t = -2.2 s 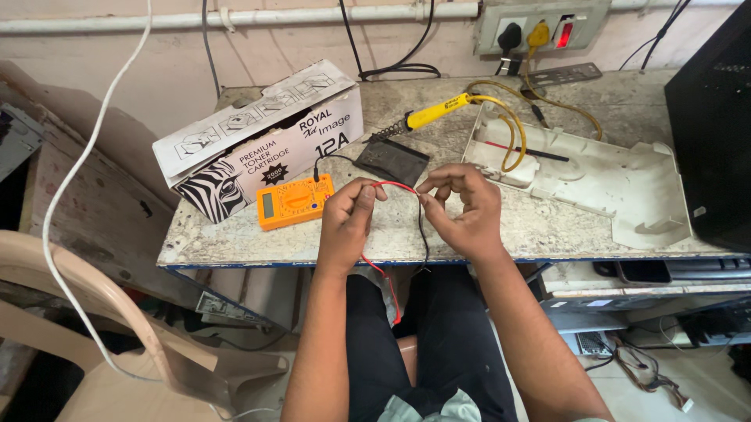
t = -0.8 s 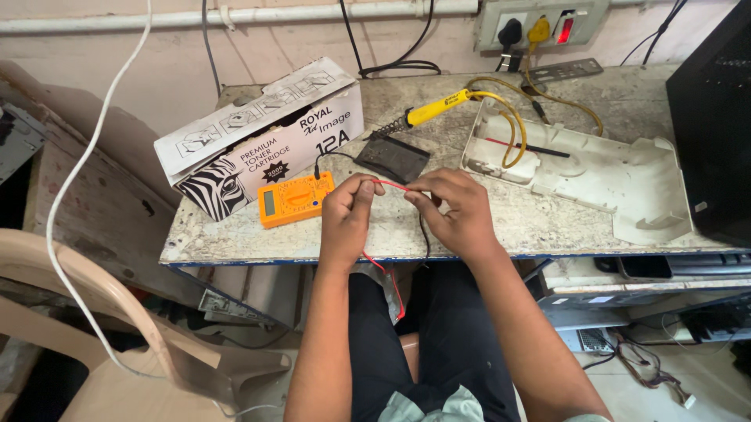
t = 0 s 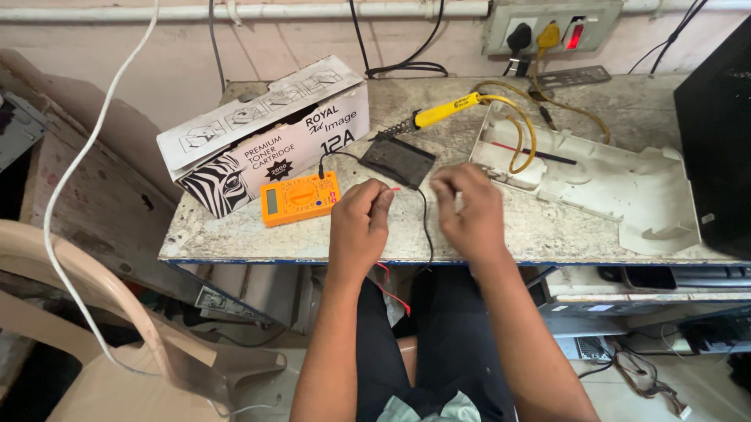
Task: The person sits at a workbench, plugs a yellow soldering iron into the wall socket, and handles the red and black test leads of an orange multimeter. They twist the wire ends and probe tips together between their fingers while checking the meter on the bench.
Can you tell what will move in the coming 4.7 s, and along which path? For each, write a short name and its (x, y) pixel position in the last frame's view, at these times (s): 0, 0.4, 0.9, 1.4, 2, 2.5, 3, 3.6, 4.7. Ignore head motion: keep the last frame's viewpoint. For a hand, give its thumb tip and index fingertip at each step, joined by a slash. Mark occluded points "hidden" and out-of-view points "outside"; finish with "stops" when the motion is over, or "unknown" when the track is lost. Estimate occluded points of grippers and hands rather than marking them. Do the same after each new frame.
right hand: (435, 180)/(436, 178) (413, 205)/(412, 195) (408, 200)/(411, 195) (428, 195)/(433, 207) (407, 205)/(406, 190) (405, 215)/(416, 177) (406, 210)/(415, 178) (405, 209)/(413, 201) (403, 211)/(415, 177)

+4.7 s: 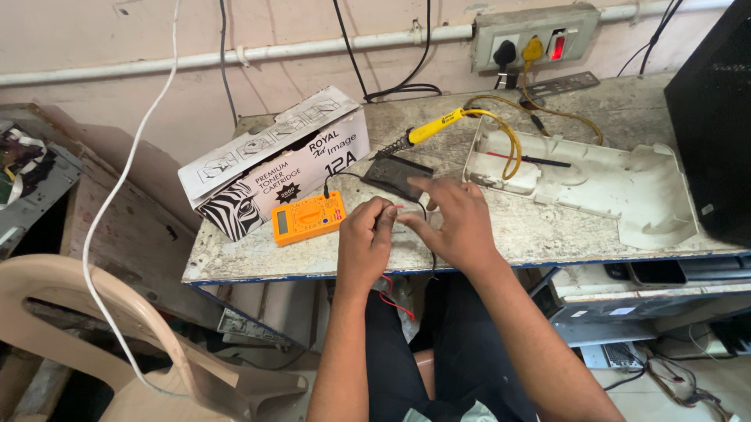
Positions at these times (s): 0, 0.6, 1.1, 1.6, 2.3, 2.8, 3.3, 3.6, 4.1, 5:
right hand: (405, 221)/(414, 188) (412, 216)/(412, 211) (411, 212)/(421, 213) (408, 217)/(418, 205) (412, 212)/(413, 207) (418, 208)/(419, 205) (415, 211)/(416, 208) (411, 213)/(418, 191) (417, 213)/(413, 209) (408, 223)/(413, 206)

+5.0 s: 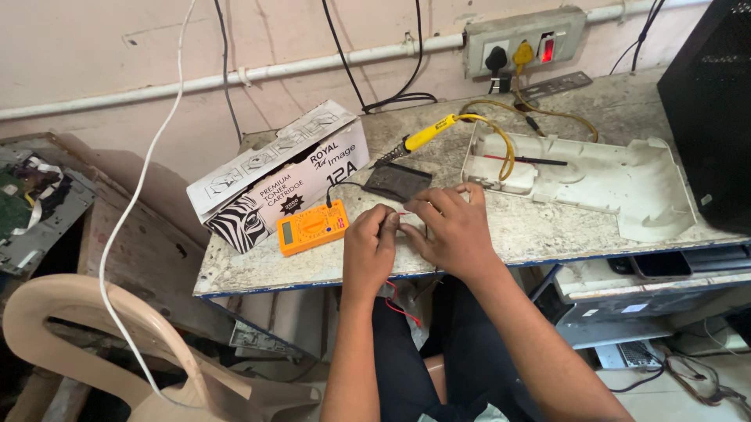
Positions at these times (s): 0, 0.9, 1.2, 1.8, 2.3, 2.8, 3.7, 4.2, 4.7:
red test lead wire: (391, 287) (391, 286) (391, 286) (387, 291) (386, 301) stops
right hand: (407, 228)/(410, 210) (409, 221)/(413, 218) (415, 212)/(413, 215) (419, 212)/(419, 209) (410, 223)/(414, 216) (413, 218)/(416, 222) (416, 216)/(415, 212) (429, 194)/(419, 217) (422, 197)/(426, 231)

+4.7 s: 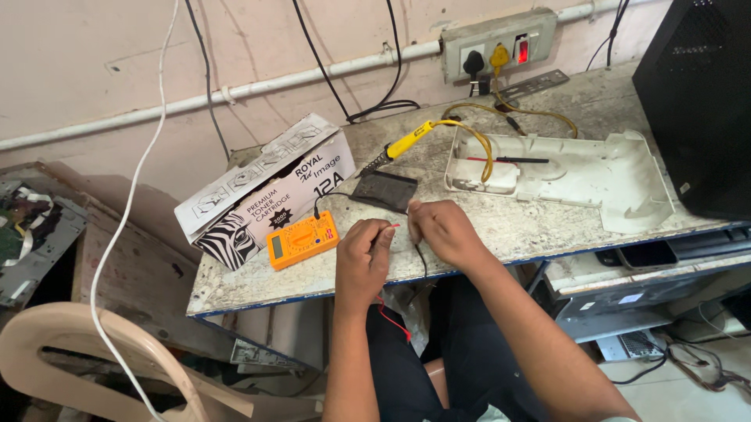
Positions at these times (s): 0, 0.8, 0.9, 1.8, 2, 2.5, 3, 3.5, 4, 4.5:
red test lead wire: (381, 309) (381, 309) (381, 308) (382, 308) (381, 308) (382, 306) (378, 297) stops
red test probe: (482, 158) (482, 158) (482, 158) (482, 158) (482, 158) (482, 158) (482, 158) (477, 153) (499, 155) (483, 152)
left hand: (392, 228)/(389, 228) (390, 227)/(388, 227) (391, 226)/(387, 228) (390, 226)/(387, 227) (391, 225)/(387, 228) (389, 226)/(386, 227) (379, 221)/(381, 221) (364, 214)/(368, 217) stops
right hand: (408, 202)/(415, 235) (403, 217)/(403, 224) (403, 212)/(409, 226) (401, 216)/(409, 227) (410, 201)/(407, 221) (425, 199)/(414, 224) (537, 156)/(527, 147) (514, 161)/(509, 155) (515, 163)/(506, 153) (520, 161)/(501, 151)

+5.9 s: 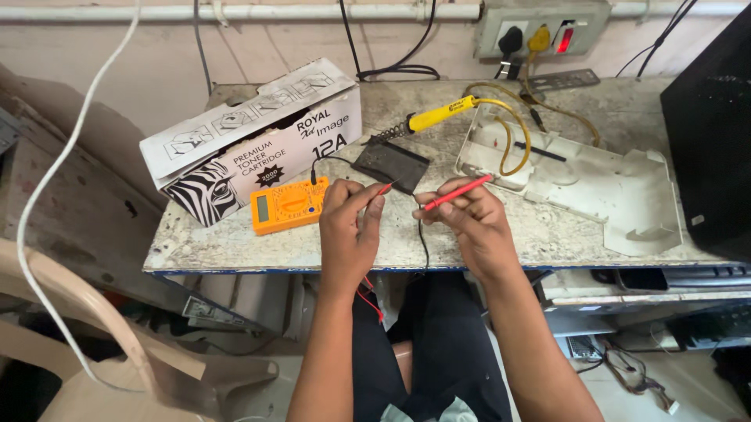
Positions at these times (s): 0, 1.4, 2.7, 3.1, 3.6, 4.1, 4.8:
red test probe: (458, 192) (447, 184) (443, 188) stops
right hand: (448, 210)/(444, 192) (472, 181)/(464, 168) (462, 184)/(456, 172) stops

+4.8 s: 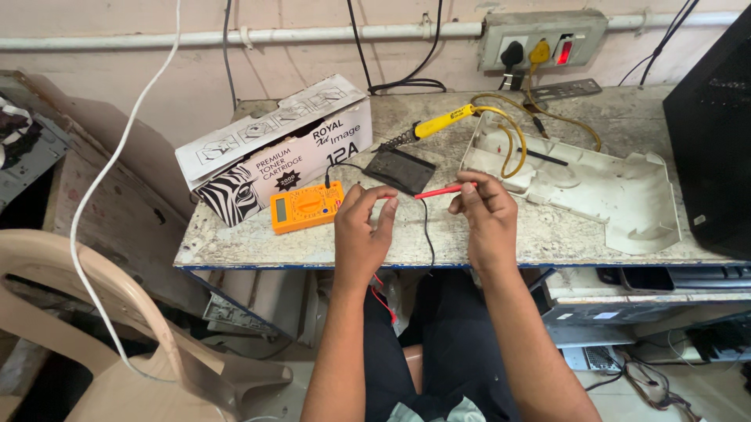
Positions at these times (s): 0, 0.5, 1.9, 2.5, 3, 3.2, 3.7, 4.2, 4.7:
red test probe: (447, 190) (448, 191) (440, 211) (453, 197) stops
left hand: (398, 202)/(393, 192) (401, 205)/(398, 197) (411, 215)/(408, 206) (409, 210)/(402, 208) (411, 211)/(405, 209) stops
right hand: (465, 186)/(459, 177) (467, 187)/(460, 177) (431, 208)/(429, 213) (458, 195)/(465, 183) (457, 200)/(468, 187) stops

